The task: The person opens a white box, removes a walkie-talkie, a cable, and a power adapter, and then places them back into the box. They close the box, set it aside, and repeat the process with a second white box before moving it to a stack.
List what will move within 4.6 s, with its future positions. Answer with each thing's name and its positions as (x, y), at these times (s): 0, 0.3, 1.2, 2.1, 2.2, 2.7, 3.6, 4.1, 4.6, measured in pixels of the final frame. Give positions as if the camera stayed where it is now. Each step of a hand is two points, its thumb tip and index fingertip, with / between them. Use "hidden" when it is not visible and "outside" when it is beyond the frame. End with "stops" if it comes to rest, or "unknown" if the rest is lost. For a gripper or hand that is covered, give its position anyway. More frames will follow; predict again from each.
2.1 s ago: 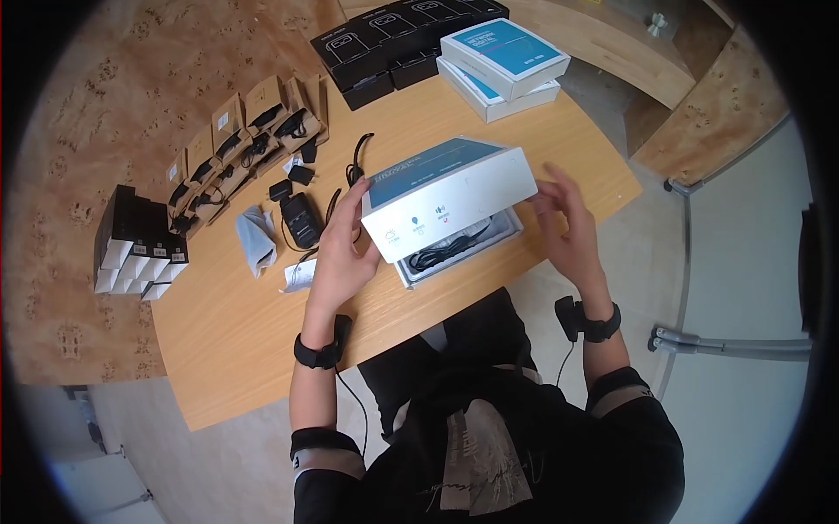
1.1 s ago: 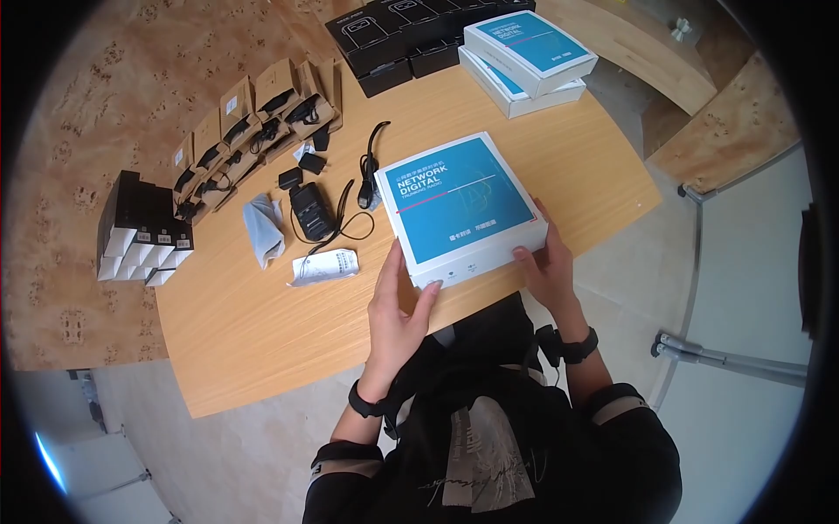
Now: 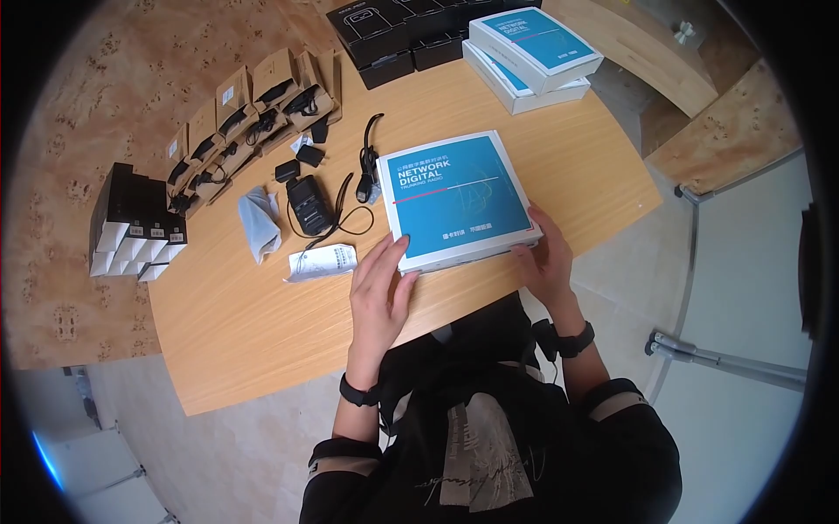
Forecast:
white box with blue lid: (458, 200) (457, 202) (446, 202) (407, 206) (410, 204) (413, 206) stops
left hand: (415, 272)/(405, 240) (415, 275)/(405, 241) (409, 280)/(405, 243) (402, 290)/(393, 265) stops
right hand: (511, 244)/(527, 208) (514, 244)/(528, 210) (523, 244)/(518, 213) (423, 277)/(393, 235) (424, 284)/(397, 236) (421, 274)/(402, 254) (413, 272)/(403, 259) (403, 268)/(395, 250) (420, 268)/(389, 254)

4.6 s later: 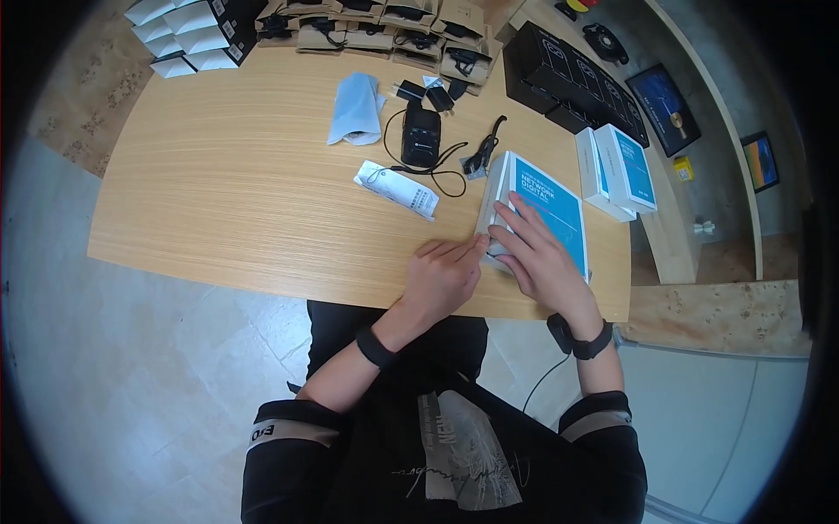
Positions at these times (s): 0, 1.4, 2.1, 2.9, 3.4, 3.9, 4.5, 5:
white box with blue lid: (534, 215) (554, 229) (553, 225) (549, 223) (550, 224) (548, 225) (543, 251) (541, 251)
left hand: (472, 262)/(484, 240) (515, 260)/(521, 203) (494, 250)/(498, 209) (497, 258)/(510, 221) (491, 254)/(511, 244) (490, 256)/(507, 245) (486, 322)/(495, 253) (480, 303)/(491, 253)
right hand: (503, 259)/(494, 232) (562, 289)/(579, 271) (568, 280)/(590, 265) (561, 281)/(575, 268) (559, 281)/(575, 268) (559, 281)/(575, 268) (569, 292)/(590, 275) (508, 302)/(508, 267)

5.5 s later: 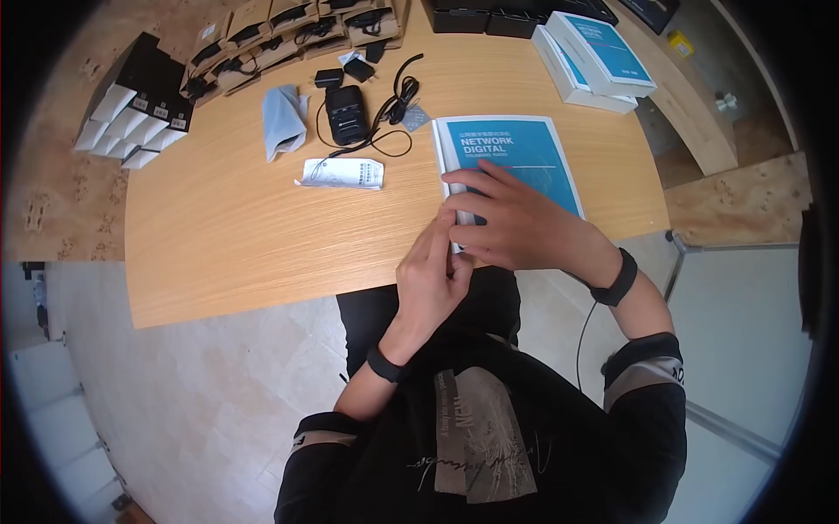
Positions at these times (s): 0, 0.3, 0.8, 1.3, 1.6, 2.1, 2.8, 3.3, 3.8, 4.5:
white box with blue lid: (506, 178) (503, 176) (497, 172) (495, 171) (490, 171) (486, 171) (495, 167) (507, 167) (506, 166) (503, 161)
left hand: (454, 250)/(448, 208) (450, 256)/(447, 213) (448, 255)/(449, 210) (444, 255)/(444, 206) (444, 255)/(446, 206) (445, 255)/(446, 205) (454, 234)/(465, 219) (458, 226)/(468, 216) (454, 232)/(463, 217) (453, 232)/(462, 210)
right hand: (472, 252)/(465, 235) (474, 253)/(471, 238) (477, 248)/(468, 232) (476, 250)/(461, 223) (473, 249)/(456, 219) (476, 251)/(462, 213) (493, 238)/(484, 194) (507, 238)/(494, 191) (503, 239)/(493, 196) (504, 239)/(485, 199)

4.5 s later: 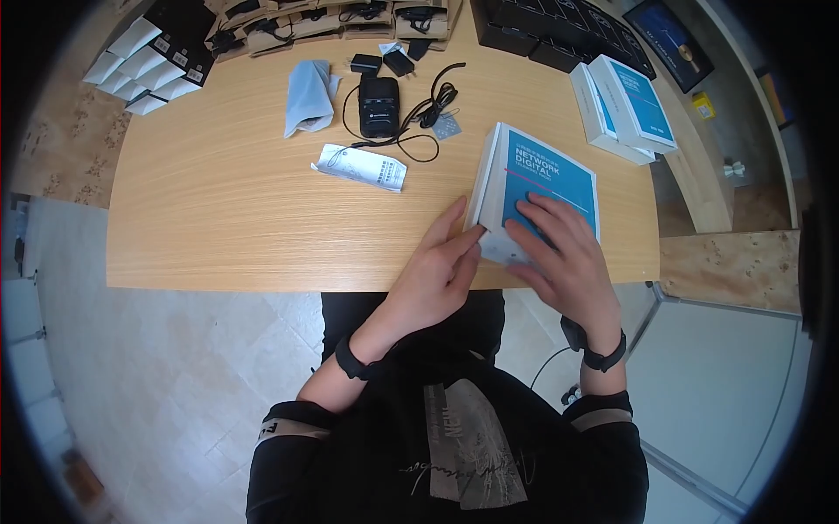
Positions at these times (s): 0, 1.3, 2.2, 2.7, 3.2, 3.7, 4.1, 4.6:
white box with blue lid: (536, 193) (563, 197) (565, 200) (567, 197) (539, 222) (548, 223) (544, 203) (545, 197)
left hand: (472, 252)/(484, 231) (473, 219)/(479, 210) (487, 249)/(491, 218) (482, 255)/(484, 232) (451, 282)/(462, 252) (458, 287)/(460, 237) (460, 249)/(451, 204) (469, 235)/(463, 218)
right hand: (520, 269)/(513, 227) (557, 256)/(537, 229) (555, 265)/(540, 233) (556, 258)/(542, 233) (557, 307)/(584, 268) (567, 316)/(593, 281) (557, 290)/(585, 262) (560, 284)/(584, 258)

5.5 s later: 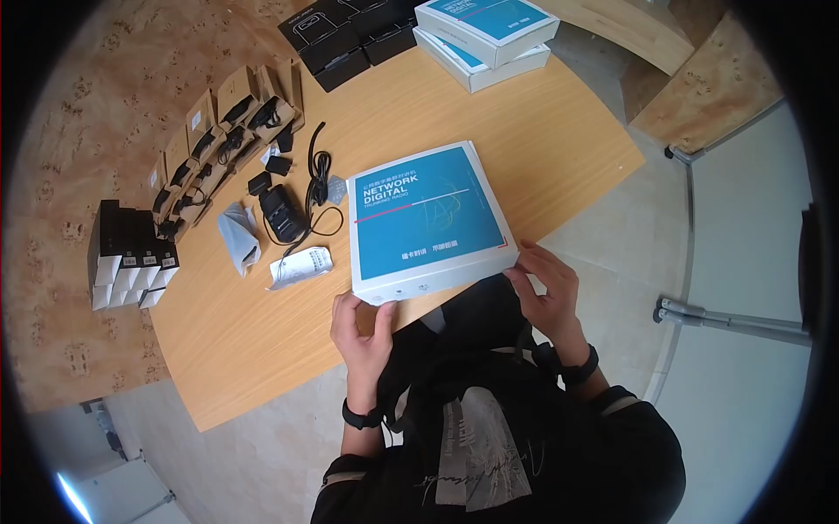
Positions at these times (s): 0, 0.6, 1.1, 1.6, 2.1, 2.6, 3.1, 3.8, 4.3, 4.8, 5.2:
white box with blue lid: (427, 221) (426, 218) (424, 219) (421, 216) (419, 214) (418, 211) (419, 212) (419, 211) (416, 212) (397, 220) (389, 216)
left hand: (391, 301)/(371, 290) (383, 298)/(358, 268) (385, 299)/(357, 272) (386, 298)/(363, 274) (383, 296)/(357, 264) (382, 292)/(352, 260) (382, 291)/(365, 263) (373, 295)/(366, 266) (379, 292)/(363, 264) (379, 298)/(356, 264) (373, 300)/(361, 267)
right hand: (508, 269)/(509, 251) (510, 263)/(514, 249) (504, 265)/(511, 251) (509, 257)/(512, 251) (501, 254)/(503, 240) (500, 250)/(506, 244) (500, 251)/(506, 244) (502, 251)/(507, 247) (507, 249)/(510, 236) (387, 283)/(351, 271) (396, 283)/(361, 269)

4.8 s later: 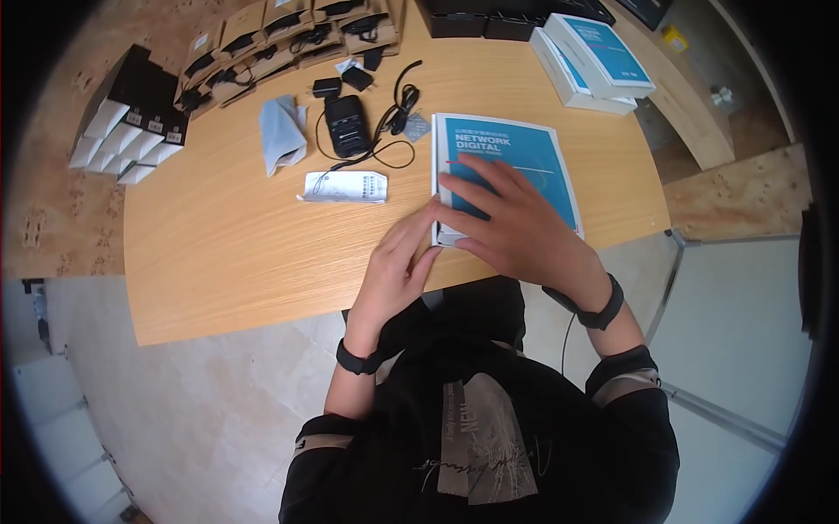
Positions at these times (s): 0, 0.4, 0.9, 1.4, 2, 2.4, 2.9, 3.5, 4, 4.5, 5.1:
white box with blue lid: (502, 179) (494, 173) (494, 172) (499, 175) (504, 178) (502, 178) (503, 179) (507, 179) (490, 166) (477, 163) (480, 167)
left hand: (435, 249)/(432, 205) (429, 249)/(438, 210) (429, 249)/(435, 212) (432, 250)/(436, 214) (444, 251)/(466, 226) (449, 250)/(465, 226) (447, 252)/(461, 230) (440, 248)/(440, 202) (436, 250)/(443, 215) (434, 249)/(439, 214) (432, 252)/(437, 219)
right hand: (467, 235)/(445, 208) (470, 240)/(446, 212) (471, 236)/(443, 212) (466, 240)/(441, 207) (542, 242)/(543, 204) (538, 242)/(554, 200) (549, 236)/(555, 202) (486, 243)/(473, 208) (476, 237)/(455, 227) (472, 230)/(460, 228) (474, 240)/(452, 225)

